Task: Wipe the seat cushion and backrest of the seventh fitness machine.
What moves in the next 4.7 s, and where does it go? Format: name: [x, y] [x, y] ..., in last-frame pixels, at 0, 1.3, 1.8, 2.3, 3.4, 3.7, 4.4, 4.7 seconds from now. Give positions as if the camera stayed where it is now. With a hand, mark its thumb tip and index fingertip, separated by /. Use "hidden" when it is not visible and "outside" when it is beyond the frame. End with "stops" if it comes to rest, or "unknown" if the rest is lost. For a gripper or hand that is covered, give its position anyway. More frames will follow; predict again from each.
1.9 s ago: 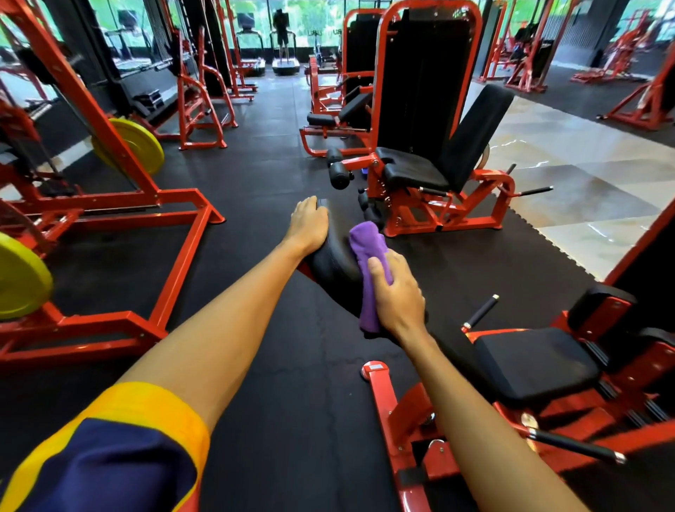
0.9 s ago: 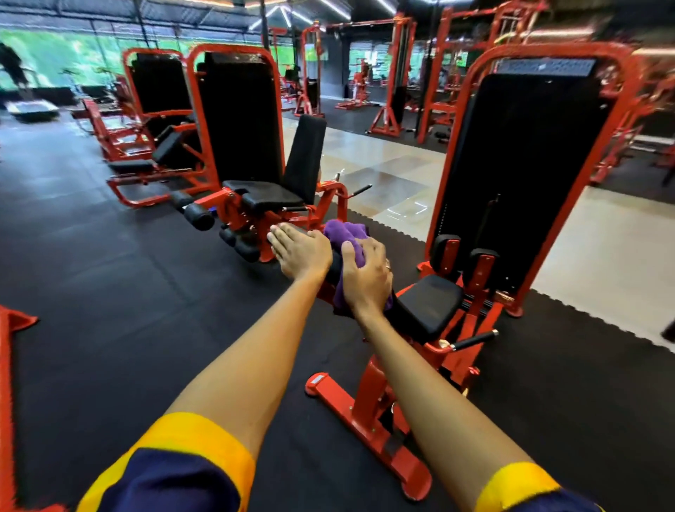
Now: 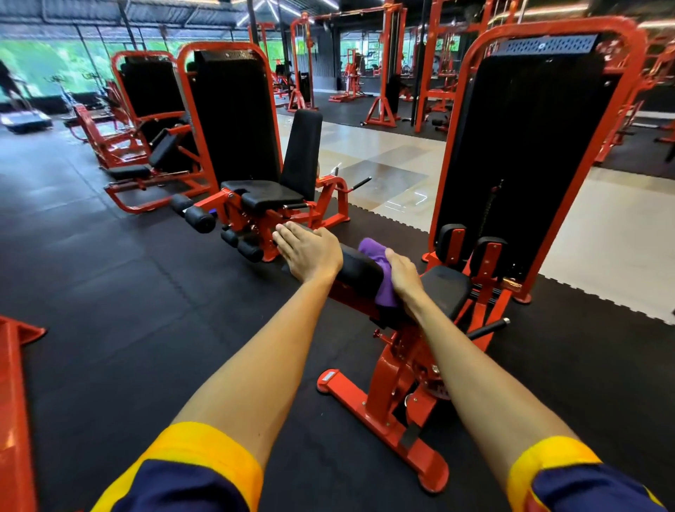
purple cleaning cloth: [381, 269] [326, 240] [328, 245] [331, 252] [335, 257] [360, 265] [387, 279] [391, 275]
left hand: [312, 230]/[282, 224] [305, 232]/[278, 226] [307, 230]/[284, 219] [311, 231]/[288, 218] [339, 248]/[312, 230] [338, 247]/[312, 230] [357, 258]/[334, 244] [361, 259]/[337, 245]
right hand: [383, 247]/[375, 255] [324, 240]/[308, 233] [320, 236]/[304, 230] [321, 235]/[310, 244] [330, 242]/[316, 242] [361, 269]/[346, 253] [389, 269]/[379, 263] [393, 277]/[380, 264]

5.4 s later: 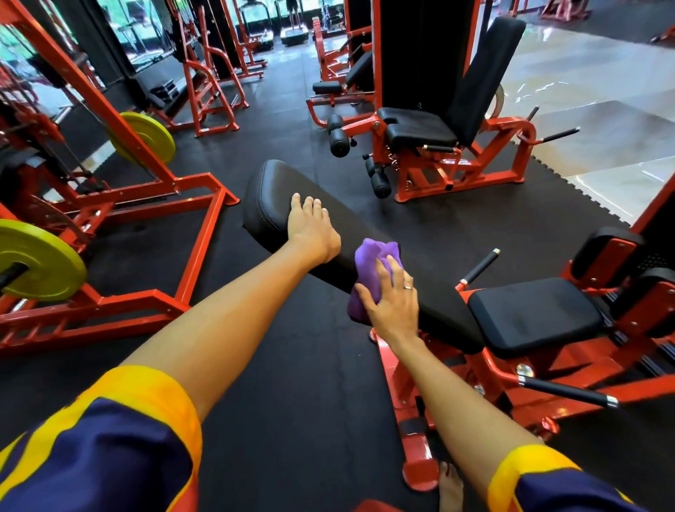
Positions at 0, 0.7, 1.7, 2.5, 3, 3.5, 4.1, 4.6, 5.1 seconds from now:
purple cleaning cloth: [372, 277] [402, 286] [383, 244] [403, 252] [386, 247] [388, 239] [408, 275] [416, 284] [421, 296]
left hand: [329, 227]/[319, 204] [335, 230]/[322, 205] [359, 234]/[341, 206] [377, 235]/[359, 211] [375, 236]/[359, 212] [375, 234]/[359, 211] [379, 236]/[363, 212] [383, 245]/[370, 222] [392, 260]/[379, 237]
right hand: [363, 285]/[381, 263] [394, 272]/[401, 264] [370, 240]/[367, 225] [398, 246]/[396, 242] [381, 224]/[374, 233] [381, 233]/[377, 227] [401, 276]/[400, 258] [410, 281]/[410, 273] [413, 288]/[423, 287]

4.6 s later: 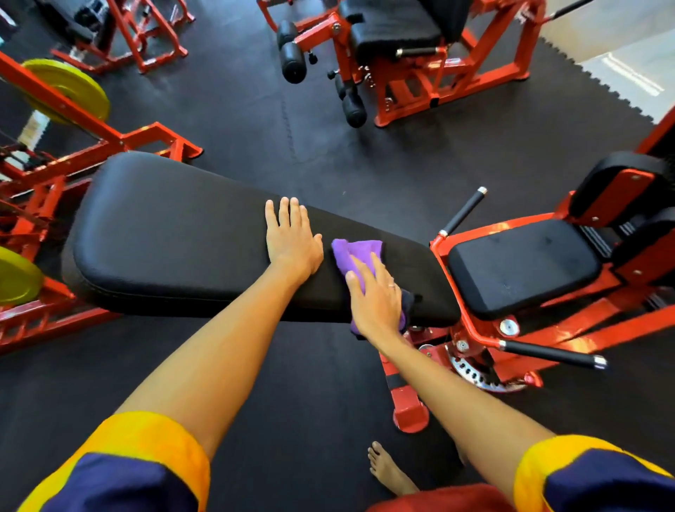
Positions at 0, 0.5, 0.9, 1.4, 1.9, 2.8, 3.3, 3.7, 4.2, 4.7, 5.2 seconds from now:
purple cleaning cloth: [362, 278] [368, 294] [404, 293] [407, 295] [402, 272] [392, 232] [394, 243] [397, 245] [412, 252] [415, 242] [429, 248]
left hand: [316, 233]/[298, 203] [329, 253]/[312, 222] [335, 253]/[318, 223] [358, 249]/[341, 220] [365, 245]/[352, 218] [377, 245]/[361, 218] [380, 244]/[364, 217] [380, 244]/[364, 218] [401, 250]/[390, 229] [413, 258]/[402, 234] [414, 258]/[403, 234]
right hand: [353, 277]/[356, 262] [355, 289]/[371, 279] [408, 285]/[417, 278] [403, 286]/[413, 277] [394, 275]/[396, 254] [388, 223]/[387, 220] [377, 217]/[378, 232] [388, 224]/[389, 233] [410, 256]/[416, 248] [407, 241]/[406, 236] [427, 250]/[431, 248]

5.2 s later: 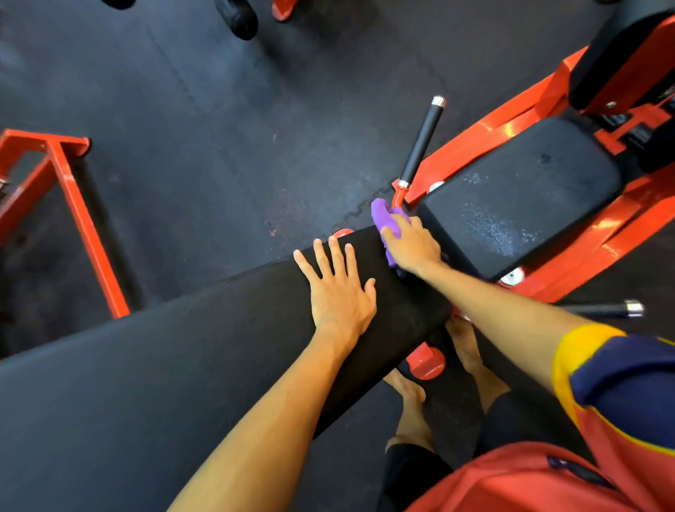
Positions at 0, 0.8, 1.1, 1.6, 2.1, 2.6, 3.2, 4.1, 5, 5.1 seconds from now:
purple cleaning cloth: [389, 230] [417, 294] [441, 307] [431, 304] [423, 300] [443, 266] [462, 252] [439, 214] [466, 191] [464, 191]
left hand: [371, 275]/[346, 240] [376, 281]/[353, 247] [379, 290]/[364, 256] [381, 289]/[367, 255] [386, 286]/[371, 250] [403, 278]/[382, 249] [430, 256]/[406, 228] [431, 253]/[407, 227] stops
right hand: [387, 237]/[392, 225] [417, 306]/[426, 283] [430, 306]/[438, 296] [432, 283]/[422, 296] [421, 306]/[418, 285] [448, 278]/[443, 249] [455, 280]/[437, 250] [434, 236]/[418, 213] [434, 183]/[446, 173] [432, 183]/[448, 172]

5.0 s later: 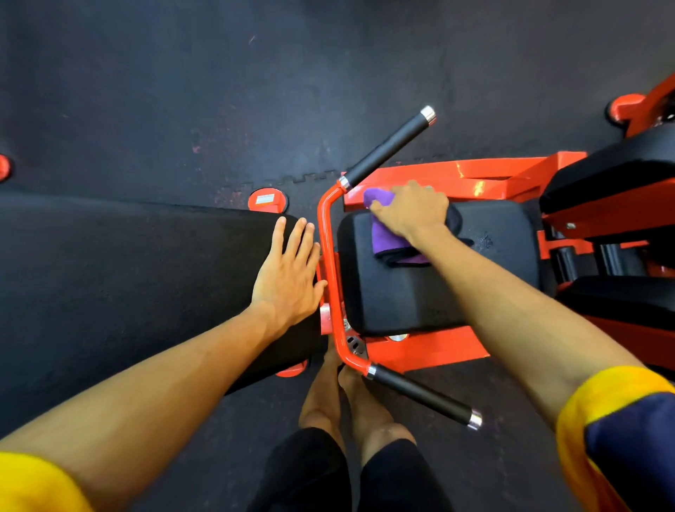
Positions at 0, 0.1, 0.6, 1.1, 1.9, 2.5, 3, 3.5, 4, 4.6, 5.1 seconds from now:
purple cleaning cloth: [401, 229] [399, 228] [396, 226] [405, 250] [383, 309] [408, 301] [434, 290] [464, 260] [418, 229] [454, 226] [482, 220]
left hand: [329, 275]/[320, 234] [329, 275]/[320, 235] [329, 274]/[319, 235] [331, 273]/[322, 234] [333, 306]/[326, 263] [337, 309]/[330, 269] [373, 282]/[372, 242] [383, 258]/[378, 222] [383, 261]/[377, 224] [407, 236]/[398, 202] [426, 226]/[412, 202]
right hand: [375, 202]/[394, 197] [373, 201]/[396, 198] [379, 222]/[390, 205] [393, 263]/[398, 230] [370, 328]/[342, 311] [373, 323]/[374, 287] [409, 306]/[420, 272] [438, 260]/[458, 232] [403, 218]/[413, 200] [439, 199]/[452, 189] [465, 199]/[481, 192]

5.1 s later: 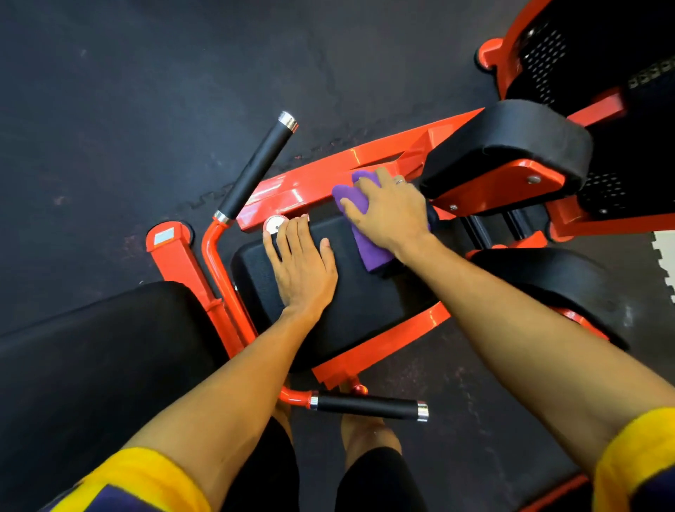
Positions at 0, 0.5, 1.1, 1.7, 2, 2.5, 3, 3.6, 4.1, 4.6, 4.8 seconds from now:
purple cleaning cloth: [374, 219] [378, 233] [377, 251] [395, 269] [405, 309] [372, 329] [344, 347] [380, 360] [576, 456] outside [606, 291]
left hand: [320, 241]/[300, 219] [321, 242]/[299, 220] [321, 242]/[299, 220] [339, 263]/[339, 224] [362, 280]/[368, 243] [362, 279]/[367, 242] [361, 279]/[367, 243] [378, 289]/[376, 253] [456, 346]/[437, 301] [562, 318]/[528, 281] [579, 311]/[561, 296]
right hand: [350, 204]/[366, 189] [355, 233]/[368, 203] [357, 256]/[371, 221] [383, 266]/[400, 233] [390, 300]/[423, 281] [391, 306]/[419, 316] [361, 333]/[385, 337] [381, 344]/[416, 332] [570, 441]/[647, 412] [643, 370]/outside [586, 299]/[583, 258]

